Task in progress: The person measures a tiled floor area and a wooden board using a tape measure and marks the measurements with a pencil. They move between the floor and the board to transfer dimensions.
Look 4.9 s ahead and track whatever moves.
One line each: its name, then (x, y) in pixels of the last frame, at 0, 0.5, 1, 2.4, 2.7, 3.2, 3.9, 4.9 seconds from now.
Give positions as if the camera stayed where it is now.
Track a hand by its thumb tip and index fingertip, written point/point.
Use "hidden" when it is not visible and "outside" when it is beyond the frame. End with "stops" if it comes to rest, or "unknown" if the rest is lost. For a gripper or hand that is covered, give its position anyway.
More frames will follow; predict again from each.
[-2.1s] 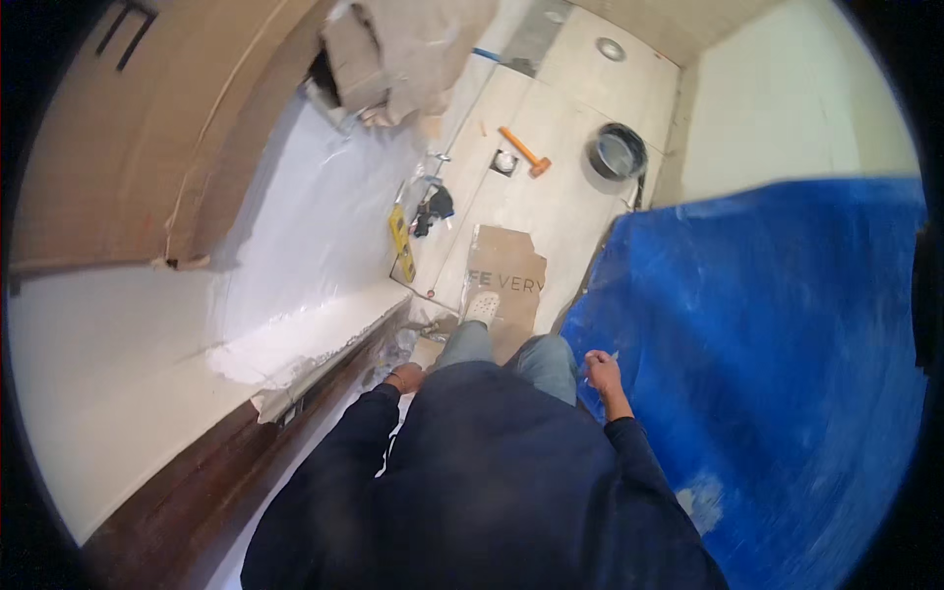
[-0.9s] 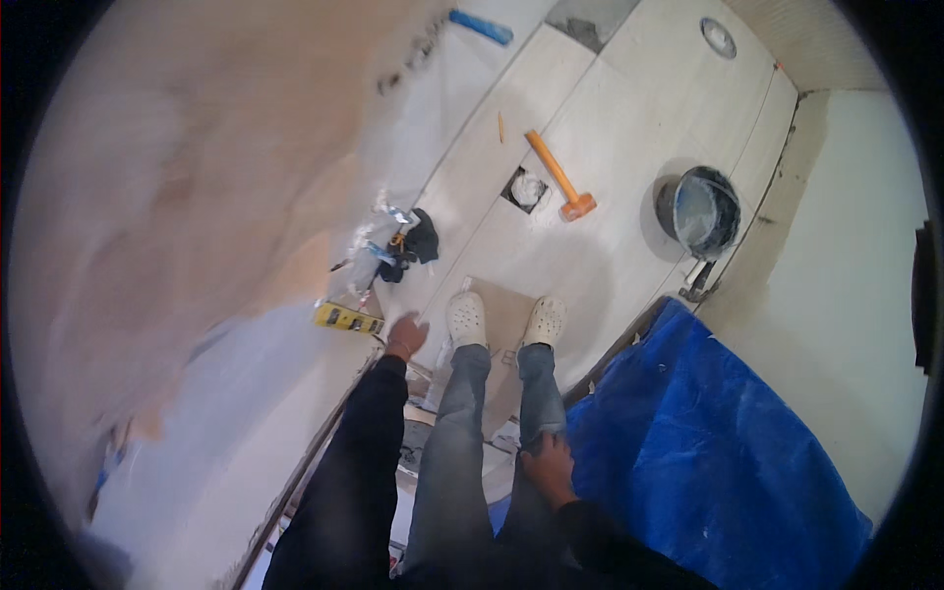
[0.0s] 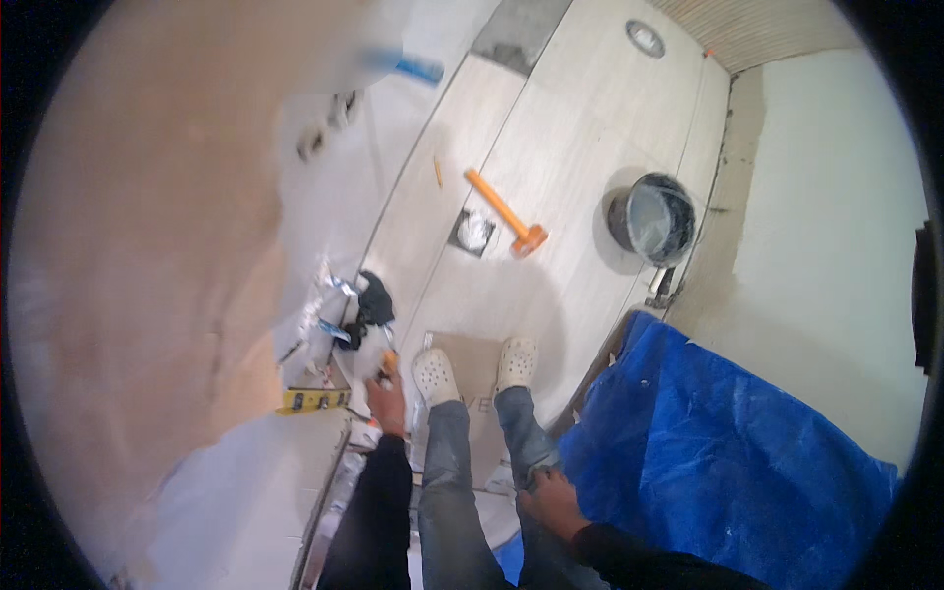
tape measure: (386, 366) (507, 505) (713, 431) outside (687, 55) outside (489, 177) (478, 174)
left hand: (395, 370)/(379, 377) (507, 517)/(475, 495) (743, 415)/(682, 339) outside (700, 50)/(681, 65) (624, 242)/(605, 265) (493, 188)/(492, 199) (480, 173)/(474, 182)
right hand: (526, 494)/(539, 477) (536, 494)/(533, 474) (739, 420)/(705, 395) outside unknown

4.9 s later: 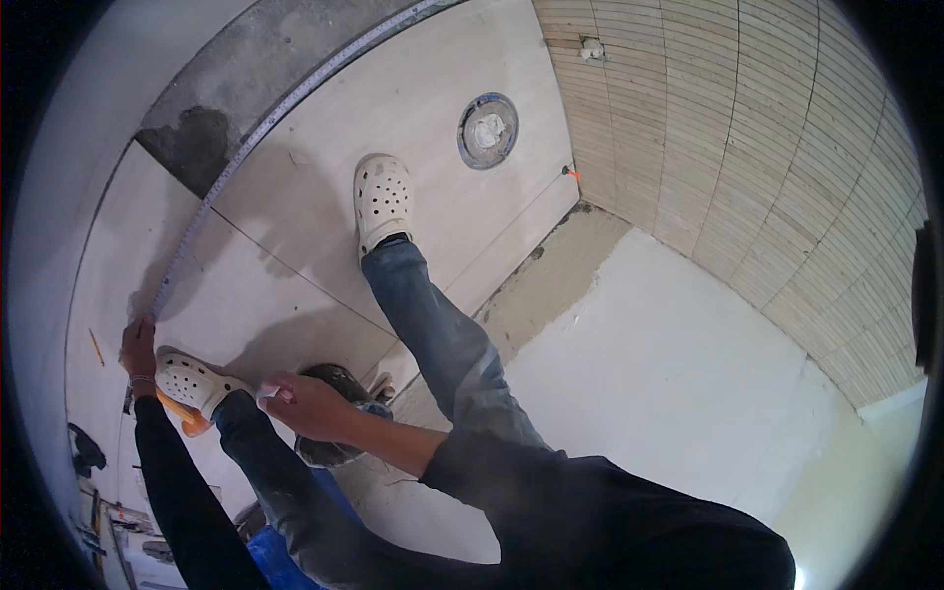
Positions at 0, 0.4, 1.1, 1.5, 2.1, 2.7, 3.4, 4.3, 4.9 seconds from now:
tape measure: (143, 329) (149, 326) (145, 329) (143, 337) (157, 319) (141, 304) (121, 299) (101, 276) (87, 279)
left hand: (148, 318)/(145, 317) (152, 316)/(147, 319) (155, 322)/(153, 326) (158, 326)/(156, 328) (173, 313)/(171, 310) (158, 289)/(155, 289) (128, 293)/(125, 293) (110, 269)/(108, 270) (108, 264)/(105, 262)

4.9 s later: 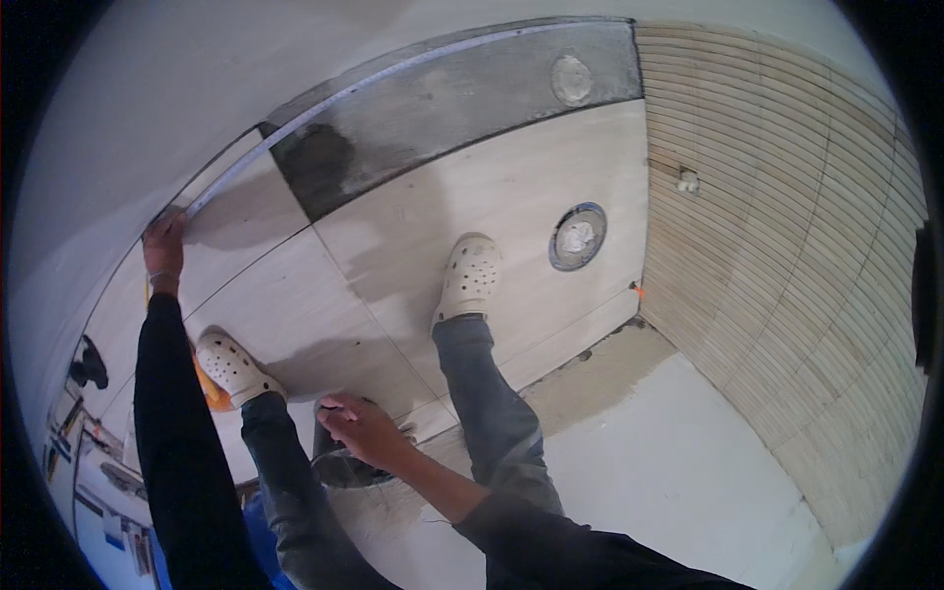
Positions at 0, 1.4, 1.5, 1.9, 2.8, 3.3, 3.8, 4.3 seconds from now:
tape measure: (167, 223) (180, 211) (182, 212) (182, 211) (199, 280) (222, 288) stops
left hand: (193, 220)/(190, 217) (192, 199)/(186, 201) (193, 199)/(187, 201) (193, 199)/(187, 201) (216, 273)/(212, 270) (235, 285)/(231, 285) (240, 279)/(235, 277) (239, 279)/(233, 277)

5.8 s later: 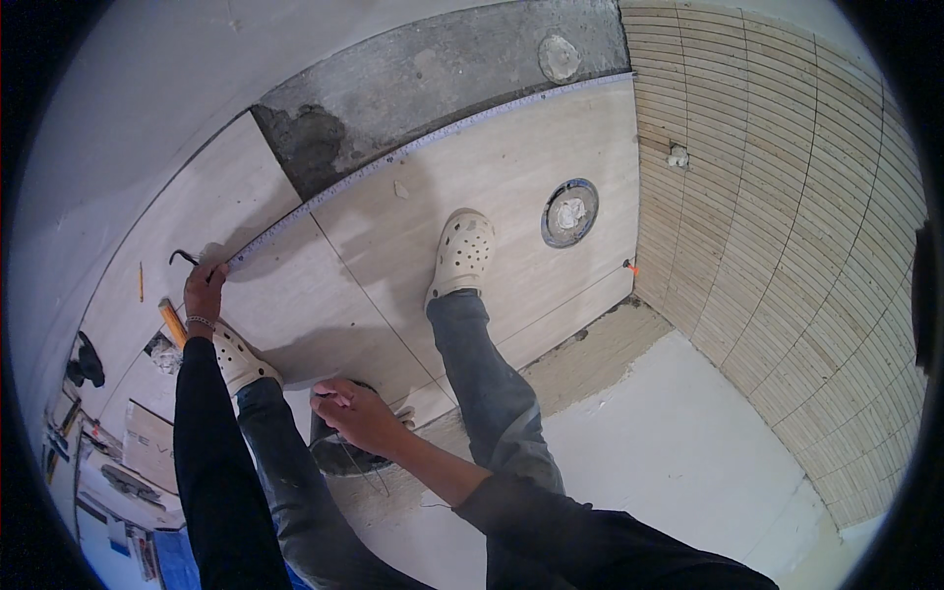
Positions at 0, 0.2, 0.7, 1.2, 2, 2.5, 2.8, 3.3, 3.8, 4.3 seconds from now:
tape measure: (208, 271) (207, 271) (206, 274) (200, 274) (203, 261) (204, 261) (205, 259) (206, 266) (198, 272) (214, 252)
right hand: (315, 402)/(318, 391) (315, 402)/(319, 392) (316, 401)/(319, 390) (312, 407)/(314, 396) (321, 399)/(324, 390) (319, 398)/(324, 389) (316, 400)/(321, 392) (307, 406)/(307, 396) (391, 303)/(381, 301) (429, 124)/(434, 143)

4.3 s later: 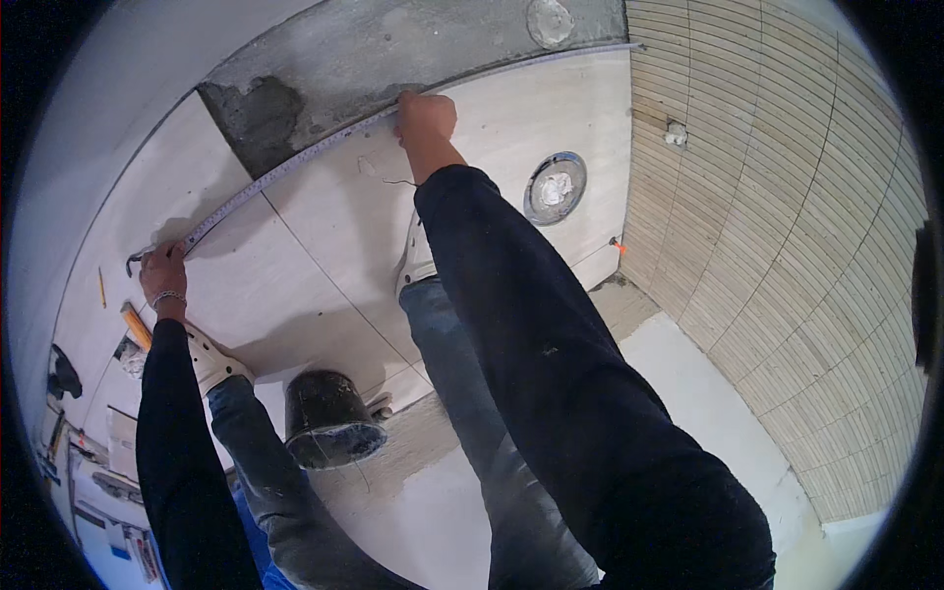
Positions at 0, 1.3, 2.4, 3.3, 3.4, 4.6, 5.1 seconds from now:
right hand: (392, 97)/(398, 118) (404, 82)/(401, 109) (418, 80)/(411, 105) (412, 81)/(408, 103) (412, 81)/(408, 103) (411, 86)/(406, 101) (407, 91)/(401, 100)

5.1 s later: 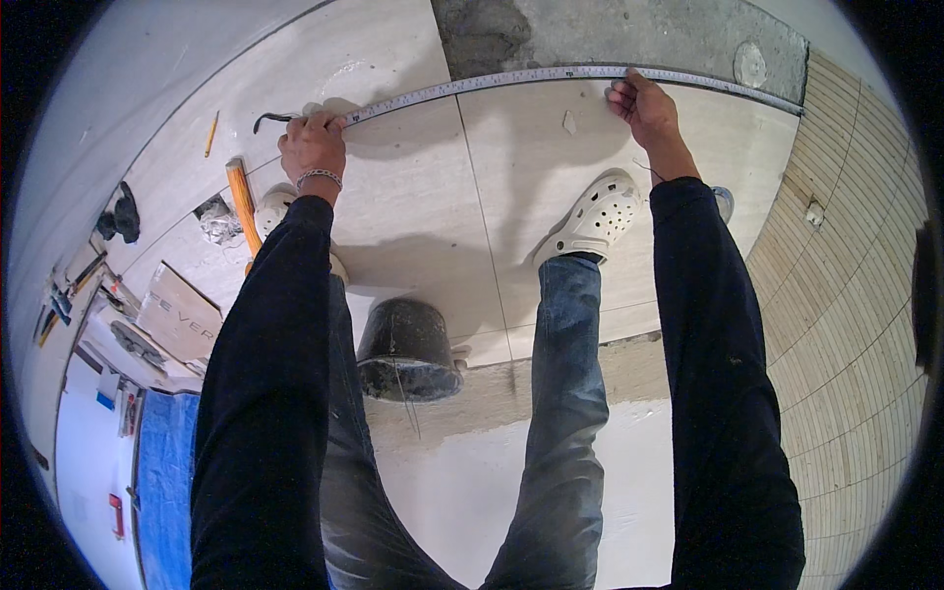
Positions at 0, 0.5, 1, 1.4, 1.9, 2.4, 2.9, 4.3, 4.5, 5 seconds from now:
tape measure: (316, 124) (317, 123) (314, 124) (314, 131) (300, 161) (311, 329) (416, 237) (359, 112) (361, 110) (349, 113)
left hand: (340, 120)/(330, 122) (342, 121)/(331, 120) (339, 123)/(330, 121) (326, 126)/(316, 125) (293, 163)/(287, 161) (324, 307)/(312, 301) (412, 223)/(404, 221) (375, 107)/(363, 106) (378, 106)/(366, 104) (368, 104)/(359, 102)
right hand: (632, 72)/(622, 77) (631, 72)/(626, 78) (631, 72)/(624, 78) (619, 72)/(613, 80) (623, 91)/(609, 103) (621, 259)/(606, 257) (718, 193)/(709, 195) (705, 79)/(698, 81) (710, 79)/(703, 80) (704, 52)/(698, 52)

